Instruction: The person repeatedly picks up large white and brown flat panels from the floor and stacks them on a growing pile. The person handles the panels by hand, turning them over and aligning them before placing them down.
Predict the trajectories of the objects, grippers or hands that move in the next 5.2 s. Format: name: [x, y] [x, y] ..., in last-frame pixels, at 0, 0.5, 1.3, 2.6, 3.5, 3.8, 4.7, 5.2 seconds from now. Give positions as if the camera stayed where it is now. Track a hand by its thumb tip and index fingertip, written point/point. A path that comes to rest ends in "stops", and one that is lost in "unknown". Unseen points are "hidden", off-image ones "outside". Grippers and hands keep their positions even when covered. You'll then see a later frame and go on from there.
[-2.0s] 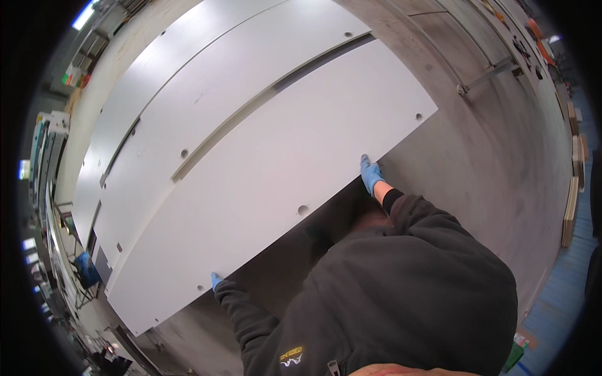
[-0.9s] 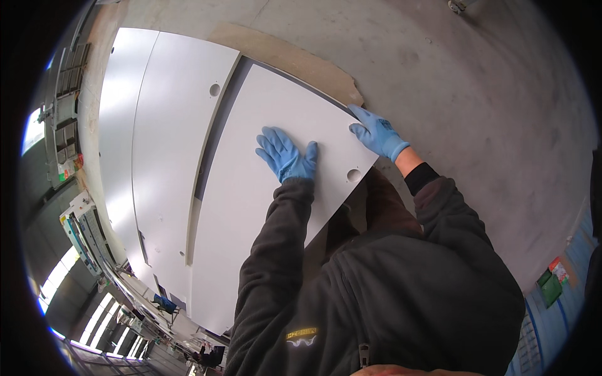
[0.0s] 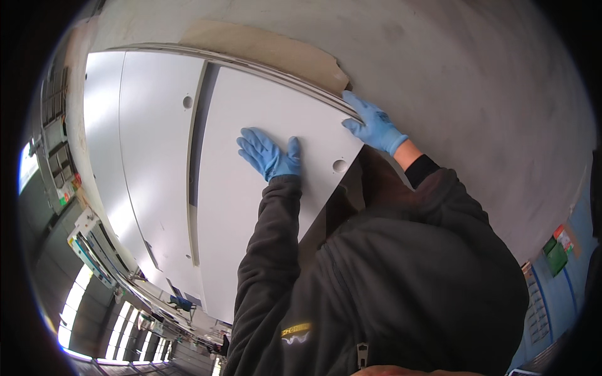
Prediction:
long white panel with three hinge holes: [235, 221] [237, 225] [242, 224] [242, 224] [237, 236] [237, 240] [225, 288] [226, 293]
right hand: [347, 122]/[348, 98] [357, 140]/[367, 118] [381, 111]/[383, 94] [284, 258]/[264, 262] [280, 261]/[266, 256] [281, 263]/[266, 255] [227, 284]/[216, 287] [206, 285]/[196, 280]

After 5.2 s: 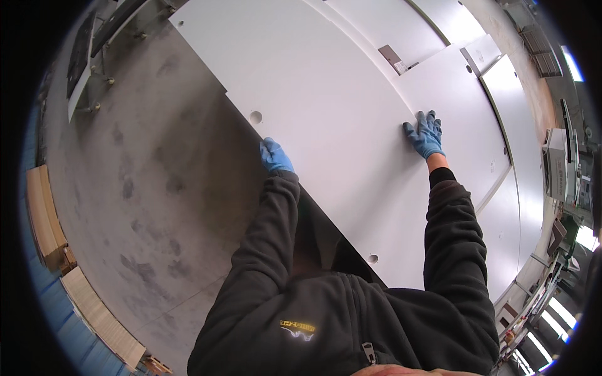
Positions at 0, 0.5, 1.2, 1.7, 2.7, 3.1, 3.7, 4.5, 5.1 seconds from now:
long white panel with three hinge holes: [412, 211] [410, 212] [393, 199] [406, 207] [384, 173] stops
left hand: [264, 141]/[270, 140] [268, 142]/[271, 144] [240, 103]/[248, 109] [242, 100]/[243, 105] [225, 87]/[226, 95] [176, 54]/[179, 60] [137, 51]/[137, 54] outside outside

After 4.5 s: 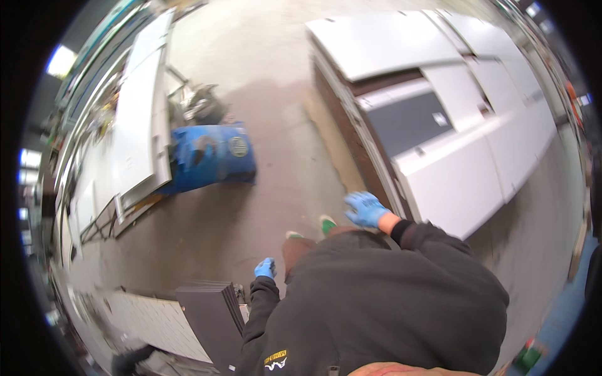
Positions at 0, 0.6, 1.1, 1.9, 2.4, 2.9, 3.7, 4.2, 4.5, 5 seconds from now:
left hand: [269, 258]/[272, 259] [225, 170]/[227, 171] [225, 99]/[227, 103] [241, 64]/[241, 68] [261, 61]/[261, 65] [228, 69]/[227, 74] [219, 108]/[219, 109] [184, 46]/[182, 47] [156, 49]/[151, 51] [160, 56]/[159, 61]
right hand: [350, 213]/[348, 201] [314, 167]/[321, 172] [303, 85]/[311, 91] [356, 96]/[350, 101] [355, 99]/[347, 106] [320, 89]/[315, 97] [288, 39]/[290, 43] [236, 16]/[238, 20] [213, 3]/[214, 6] [176, 15]/[182, 15]

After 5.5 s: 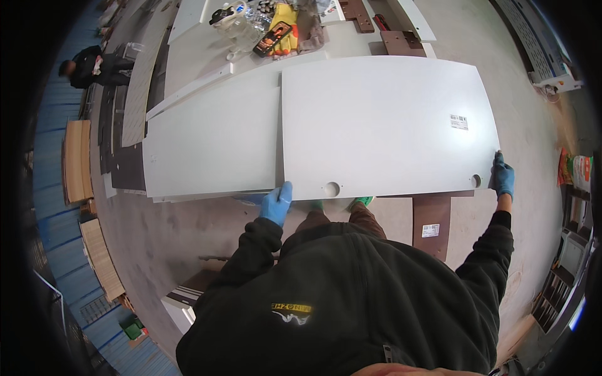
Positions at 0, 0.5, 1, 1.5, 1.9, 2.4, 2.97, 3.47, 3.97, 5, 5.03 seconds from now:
white panel with two hinge holes and label: [390, 127] [385, 129] [274, 136] [259, 141] [238, 139] stops
brown square panel with two hinge holes: [437, 195] [437, 195] [437, 195] [437, 195] [437, 195] [423, 132] [439, 133] [459, 198] [171, 268] [203, 300] [203, 300]
left hand: [288, 183]/[291, 188] [266, 170]/[274, 172] [183, 203]/[193, 197] [180, 211]/[189, 208] [178, 214]/[180, 218] [350, 203]/[353, 203] [378, 185]/[373, 194] [417, 177]/[430, 185] [216, 235]/[234, 209] [223, 320]/[229, 310] [222, 321]/[229, 312]
right hand: [497, 151]/[492, 169] [499, 164]/[492, 180] [360, 135]/[363, 151] [336, 139]/[349, 149] [466, 148]/[474, 161] [469, 146]/[471, 163] [494, 141]/[490, 158] [540, 215]/[536, 229] [339, 258]/[353, 243] [185, 278]/[188, 269] [186, 278]/[189, 269]

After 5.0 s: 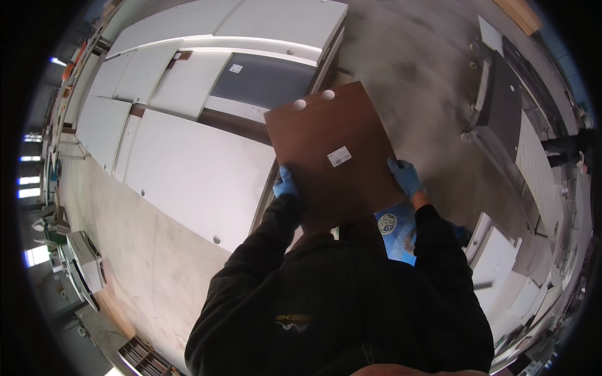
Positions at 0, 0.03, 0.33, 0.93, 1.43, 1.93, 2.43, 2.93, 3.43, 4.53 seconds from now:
brown square panel with two hinge holes: [334, 153] [334, 151] [339, 129] [319, 122] [327, 128] [347, 118] [342, 118] [342, 114] [343, 113] [293, 99]
left hand: [282, 165]/[291, 172] [280, 159]/[288, 167] [289, 130]/[289, 146] [289, 164]/[304, 172] [290, 161]/[302, 173] [305, 112]/[300, 123] [302, 113]/[297, 122] [301, 112]/[296, 118] [301, 117]/[295, 120] [273, 148]/[280, 148]
right hand: [389, 160]/[393, 165] [386, 158]/[390, 162] [380, 160]/[380, 166] [361, 112]/[365, 118] [378, 137]/[383, 144] [379, 179]/[379, 174] [371, 171]/[375, 164] [366, 162]/[370, 164] [374, 162]/[379, 162] [332, 89]/[334, 89]

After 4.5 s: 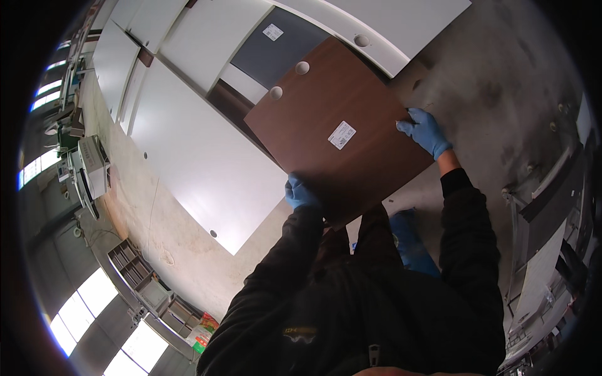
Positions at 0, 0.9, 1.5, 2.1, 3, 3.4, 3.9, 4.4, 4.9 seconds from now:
brown square panel with two hinge holes: [337, 130] [380, 169] [386, 157] [373, 154] [323, 115] [319, 108] [304, 98] [302, 97] [299, 97]
left hand: [292, 172]/[301, 172] [322, 153]/[320, 160] [331, 135]/[324, 144] [291, 165]/[288, 166] [297, 140]/[277, 109] [296, 133]/[272, 99] [279, 122]/[258, 90] unknown
right hand: [398, 123]/[401, 119] [407, 218]/[409, 213] [414, 199]/[413, 205] [395, 202]/[397, 204] [336, 168]/[341, 169] [335, 154]/[350, 149] [321, 140]/[332, 141] [315, 143]/[335, 138] [316, 140]/[333, 139]

